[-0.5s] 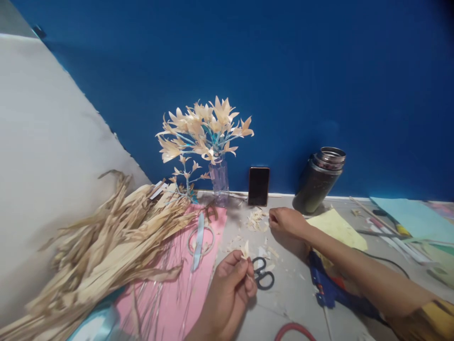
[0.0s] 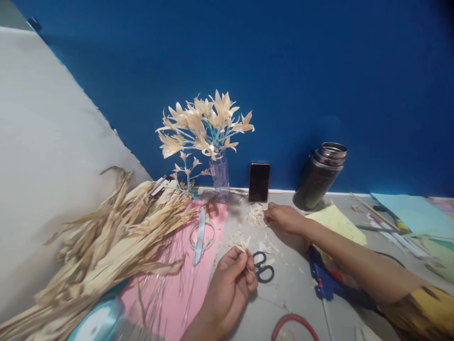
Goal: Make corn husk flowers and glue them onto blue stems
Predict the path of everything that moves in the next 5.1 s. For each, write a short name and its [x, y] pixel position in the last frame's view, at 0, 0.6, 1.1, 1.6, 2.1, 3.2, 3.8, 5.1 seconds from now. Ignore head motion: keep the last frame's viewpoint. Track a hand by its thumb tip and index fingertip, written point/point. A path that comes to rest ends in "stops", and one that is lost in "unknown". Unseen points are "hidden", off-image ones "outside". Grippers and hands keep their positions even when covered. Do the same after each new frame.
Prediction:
small corn husk flower: [243, 245] [246, 247] [245, 246] [245, 245] [270, 256] [281, 269] [280, 266] [299, 219]
blue hot glue gun: [323, 277] [323, 277] [323, 277] [323, 277] [323, 277] [323, 277] [323, 277] [349, 264]
small corn husk petal: hidden hidden [270, 222] [269, 220] [278, 269] [284, 281] [286, 274] hidden
left hand: [250, 253]/[247, 259] [252, 256]/[247, 264] [250, 255]/[247, 263] [251, 255]/[246, 262] [276, 263]/[267, 264] [286, 273]/[276, 276] [286, 276]/[274, 273] [302, 214]/[294, 214]
right hand: [266, 224]/[268, 222] [263, 228]/[265, 223] [272, 222]/[274, 222] [273, 222]/[273, 228] [282, 278]/[277, 287] [284, 286]/[289, 284] [289, 277]/[293, 282] [363, 282]/[348, 262]

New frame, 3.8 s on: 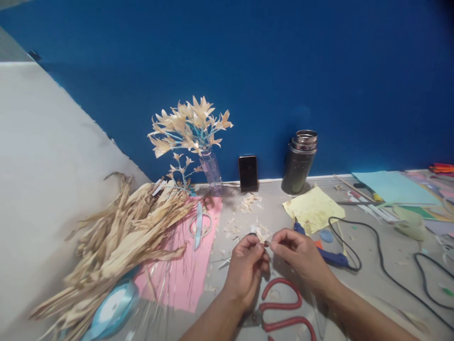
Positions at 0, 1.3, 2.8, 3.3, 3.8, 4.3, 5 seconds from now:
small corn husk flower: [262, 238] [284, 201] [292, 199] stops
blue hot glue gun: [304, 236] [326, 232] [333, 230] [334, 229] [320, 233] [319, 238] [317, 235]
left hand: [265, 244]/[259, 245] [286, 197]/[279, 198] [297, 201]/[288, 202] stops
right hand: [269, 245]/[274, 250] [334, 244]/[324, 232] [338, 243]/[327, 242] [339, 243]/[328, 242] [328, 243]/[319, 237] [326, 252]/[317, 239] [323, 247]/[317, 237]

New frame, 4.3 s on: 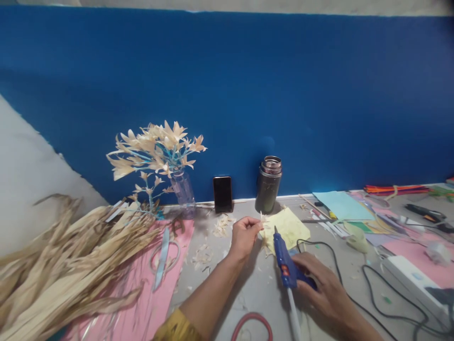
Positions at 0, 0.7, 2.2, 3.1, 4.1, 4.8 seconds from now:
small corn husk flower: [262, 222] [262, 222] [279, 236] [265, 251] [265, 253] [268, 258]
blue hot glue gun: [287, 262] [285, 259] [278, 273] stops
left hand: [266, 224]/[261, 226] [267, 225]/[261, 227] [282, 238]/[273, 236] [265, 255]/[258, 251] [265, 256]/[257, 254] [264, 262]/[260, 259]
right hand: [294, 278]/[286, 263] [292, 272]/[286, 260] [291, 237]/[290, 244] [284, 258]/[288, 258] [286, 253]/[288, 258] [287, 254]/[288, 258]

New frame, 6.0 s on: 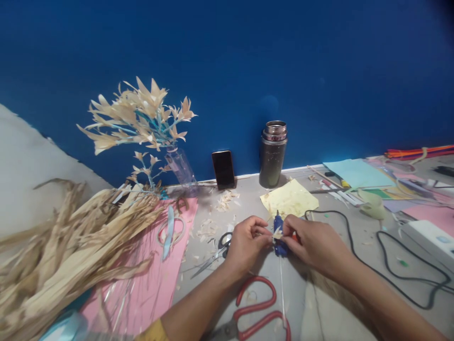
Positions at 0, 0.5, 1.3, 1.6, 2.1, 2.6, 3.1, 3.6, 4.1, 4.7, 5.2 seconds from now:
small corn husk flower: [277, 235] [276, 236] [275, 237] [276, 239] [275, 241] [269, 225] [274, 231] [275, 236] [274, 245] [275, 248] [269, 238]
left hand: [272, 239]/[267, 228] [270, 237]/[269, 231] [266, 239]/[268, 232] [270, 240]/[268, 232] [270, 239]/[269, 232] [266, 225]/[255, 218] [273, 234]/[262, 226] [270, 236]/[268, 233] [272, 243]/[270, 243] [272, 245]/[270, 245] [267, 237]/[265, 238]
right hand: [288, 237]/[288, 237] [289, 238]/[287, 239] [287, 235]/[286, 236] [287, 236]/[284, 237] [287, 237]/[284, 239] [285, 223]/[285, 231] [279, 232]/[279, 239] [283, 234]/[280, 240] [282, 241]/[276, 246] [282, 242]/[275, 247] [277, 237]/[273, 244]

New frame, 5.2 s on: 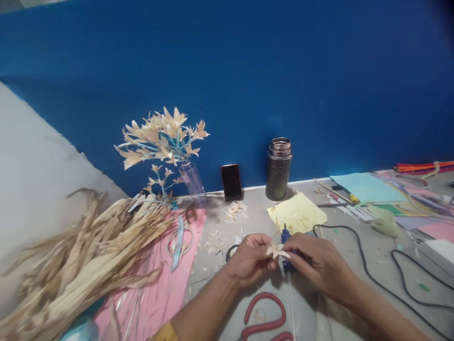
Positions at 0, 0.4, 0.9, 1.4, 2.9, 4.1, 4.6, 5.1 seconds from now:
small corn husk flower: [277, 251] [279, 255] [279, 251] [283, 244] [278, 251] [280, 246] [259, 226] [251, 219]
left hand: [276, 250]/[273, 251] [278, 252]/[275, 254] [278, 249]/[274, 251] [272, 243]/[278, 245] [279, 257]/[278, 260] [282, 246]/[278, 254] [262, 227]/[259, 233] [255, 222]/[252, 231]
right hand: [286, 251]/[282, 258] [284, 256]/[282, 263] [282, 256]/[284, 261] [288, 242]/[293, 260] [285, 247]/[295, 263] [285, 247]/[281, 247] [283, 246]/[281, 252] [282, 248]/[280, 254]

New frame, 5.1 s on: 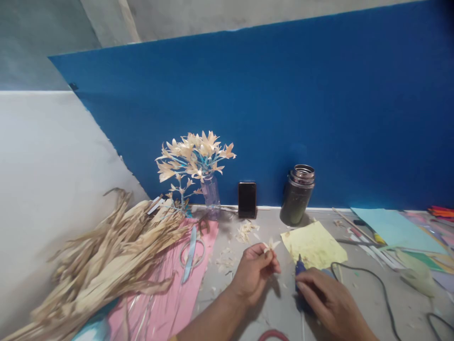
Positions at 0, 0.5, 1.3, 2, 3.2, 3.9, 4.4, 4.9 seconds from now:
small corn husk flower: [270, 246] [284, 261] [245, 261] [275, 302] [279, 296] [282, 320] [277, 302] [275, 301]
left hand: [276, 252]/[270, 259] [291, 272]/[289, 273] [251, 274]/[251, 275] [280, 305]/[277, 302] [279, 301]/[274, 309] [286, 327]/[286, 331] [281, 312]/[279, 315] [281, 310]/[281, 302]
right hand: [301, 285]/[297, 290] [289, 284]/[280, 268] [280, 309]/[275, 309] [274, 300]/[274, 324] [288, 289]/[281, 286] [282, 312]/[285, 325] [290, 290]/[287, 296] [274, 304]/[277, 314]

